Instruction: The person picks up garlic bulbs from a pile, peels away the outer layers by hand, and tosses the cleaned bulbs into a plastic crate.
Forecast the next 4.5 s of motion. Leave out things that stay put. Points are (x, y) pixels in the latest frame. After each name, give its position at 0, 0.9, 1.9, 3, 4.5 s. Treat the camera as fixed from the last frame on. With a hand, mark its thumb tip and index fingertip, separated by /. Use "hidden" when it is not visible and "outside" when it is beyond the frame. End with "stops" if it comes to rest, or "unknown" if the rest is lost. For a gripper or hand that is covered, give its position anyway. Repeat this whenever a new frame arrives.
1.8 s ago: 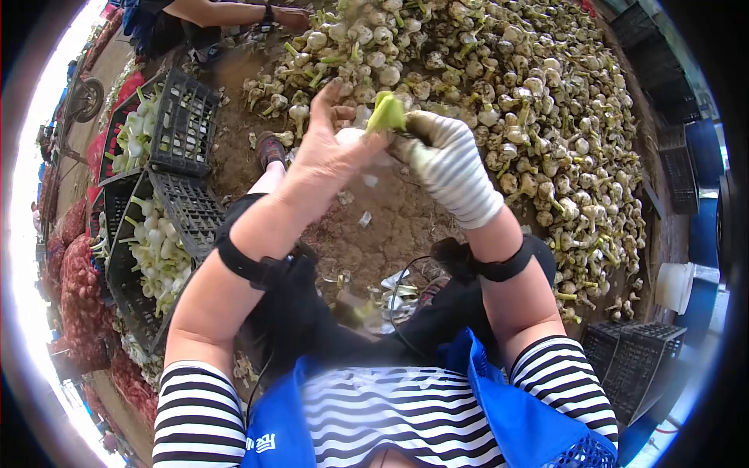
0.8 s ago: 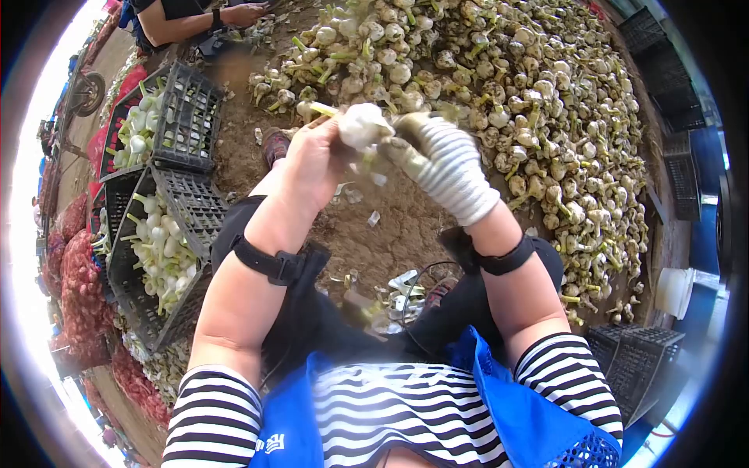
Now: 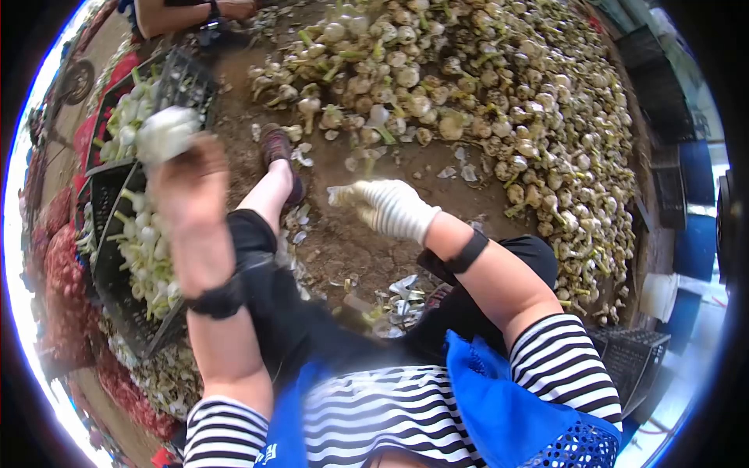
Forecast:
garlic bulb with green stalk: hidden (348, 155) (416, 153) (434, 138) (408, 172)
left hand: (153, 154)/(169, 128) (358, 175)/(347, 128) (435, 183)/(418, 129) (447, 150)/(431, 125) (415, 133)/(423, 130)
right hand: (359, 207)/(358, 201) (415, 151)/(409, 132) (433, 176)/(433, 121) (469, 119)/(452, 101) (455, 132)/(460, 128)

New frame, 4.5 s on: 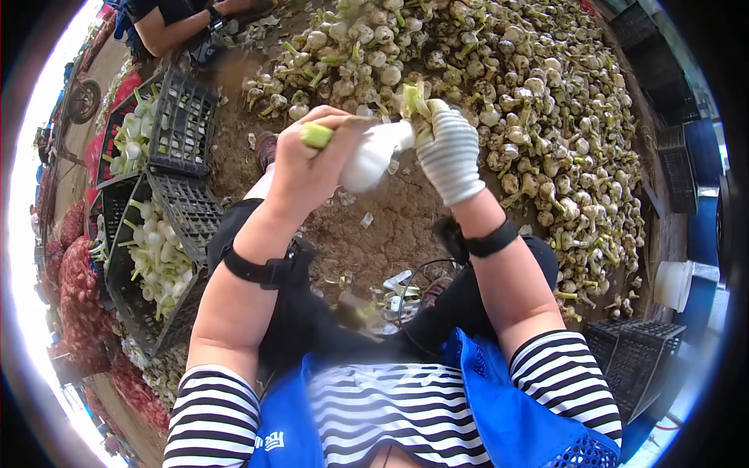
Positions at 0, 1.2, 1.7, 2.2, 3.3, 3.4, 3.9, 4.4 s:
garlic bulb with green stalk: hidden hidden (297, 150) (353, 144) (371, 131) (370, 130) (372, 124) (359, 123)
left hand: (351, 122)/(362, 119) (205, 100)/(222, 92) (310, 172)/(313, 131) (378, 169)/(362, 122) (383, 135)/(366, 110) (354, 114)/(370, 113) (341, 107)/(355, 104) (348, 122)/(359, 104)
right hand: (412, 119)/(418, 115) (383, 107)/(388, 85) (350, 110)/(350, 96) (417, 121)/(422, 67) (395, 107)/(383, 100) (393, 109)/(383, 104) (418, 106)/(406, 105) (395, 126)/(385, 123)

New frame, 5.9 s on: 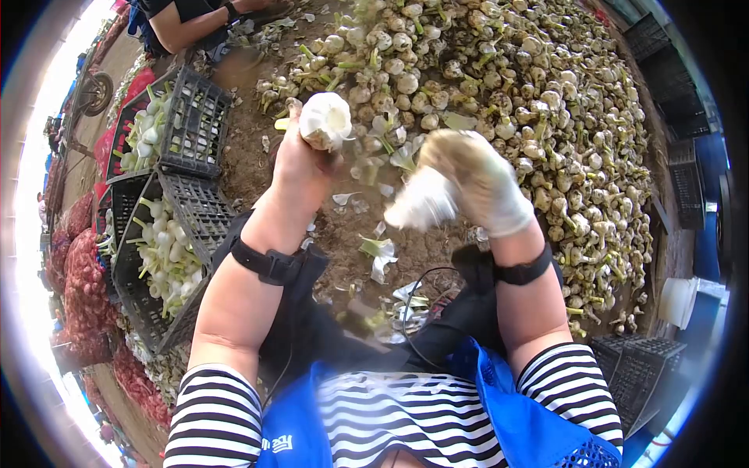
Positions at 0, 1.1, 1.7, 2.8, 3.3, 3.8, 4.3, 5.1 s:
garlic bulb with green stalk: (324, 121) (340, 162) (332, 158) hidden hidden hidden hidden hidden
garlic bulb with green stalk: hidden hidden hidden hidden hidden hidden (370, 141) (404, 171)
left hand: (297, 109)/(330, 107) (338, 129)/(351, 140) (320, 122)/(335, 134) (223, 107)/(236, 99) (275, 105)/(286, 101) (277, 107)/(295, 104) (369, 162)/(331, 103) (420, 193)/(406, 148)
right hand: (442, 155)/(422, 172) (353, 190)/(352, 182) (343, 166)/(339, 138) (386, 144)/(390, 130) (389, 188)/(400, 177) (392, 223)/(398, 196) (390, 130)/(374, 134) (436, 184)/(427, 142)

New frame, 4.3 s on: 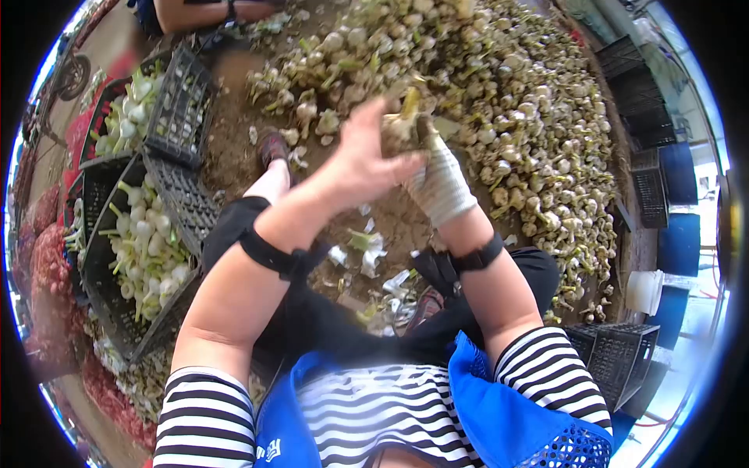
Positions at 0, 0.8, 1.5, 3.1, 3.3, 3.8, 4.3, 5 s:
garlic bulb with green stalk: (400, 129) (434, 156) (424, 133) (398, 122) (423, 131) (426, 130) (397, 112) (394, 127)
left hand: (410, 145)/(375, 89) (446, 176)/(431, 138) (444, 153)/(416, 112) (374, 90)/(401, 92) (430, 127)/(431, 105) (418, 107)/(417, 83) (374, 95)/(391, 91) (382, 105)/(389, 109)
right hand: (424, 120)/(402, 124) (457, 170)/(460, 132) (459, 117)/(441, 109) (460, 135)/(460, 118) (438, 145)/(441, 141) (467, 120)/(453, 128) (459, 112)/(458, 102) (427, 145)/(429, 123)

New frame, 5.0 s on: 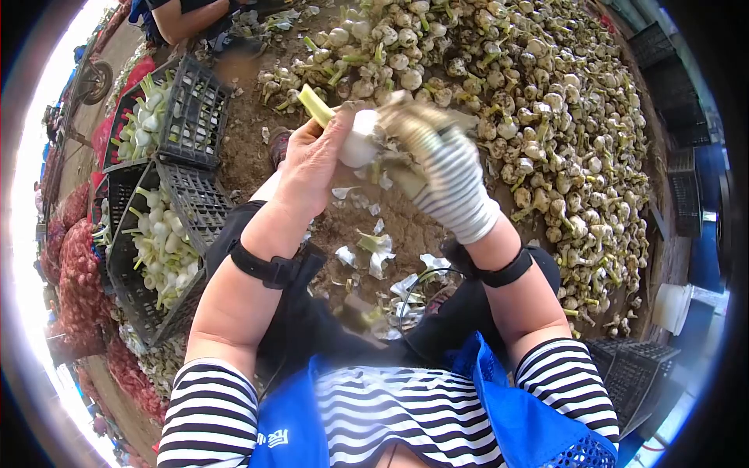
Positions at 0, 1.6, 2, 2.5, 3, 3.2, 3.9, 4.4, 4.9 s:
garlic bulb with green stalk: (359, 137) (224, 96) hidden hidden hidden hidden hidden hidden hidden
garlic bulb with green stalk: hidden hidden hidden (340, 169) (341, 148) (341, 137) (391, 153) stops
left hand: (346, 113)/(360, 115) (196, 105)/(215, 86) (186, 100)/(212, 85) (217, 104)/(240, 93) (249, 94)/(267, 83) (288, 103)/(286, 90) (402, 174)/(398, 131) (403, 184)/(398, 135) (392, 146)/(402, 150)
right hand: (398, 154)/(394, 130) (363, 190)/(362, 182) (367, 137)/(389, 119) (350, 209)/(354, 194) (326, 181)/(328, 170) (330, 152)/(340, 129) (448, 134)/(471, 88) (420, 172)/(403, 126) (424, 160)/(414, 116)

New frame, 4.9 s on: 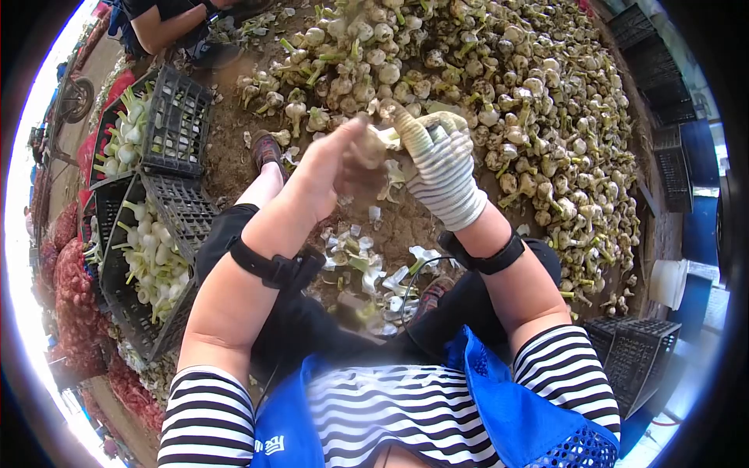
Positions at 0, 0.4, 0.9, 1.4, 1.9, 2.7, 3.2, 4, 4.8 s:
garlic bulb with green stalk: (370, 146) (380, 131) (368, 134) (365, 129) (356, 137) (281, 99) hidden hidden hidden
garlic bulb with long dry stalk: hidden hidden hidden hidden hidden hidden hidden (328, 128) (370, 158)
left hand: (371, 137)/(381, 142) (365, 116)/(380, 114) (373, 140)/(364, 107) (377, 152)/(361, 102) (341, 115)/(363, 100) (249, 105)/(268, 81) (144, 120)/(194, 93) (347, 144)/(346, 106) (379, 183)/(379, 138)
right hand: (404, 150)/(390, 106) (407, 110)/(391, 109) (409, 112)/(401, 106) (395, 138)/(400, 122) (408, 110)/(409, 111) (370, 131)/(372, 133) (402, 135)/(412, 128) (412, 121)/(416, 73) (390, 159)/(371, 122)

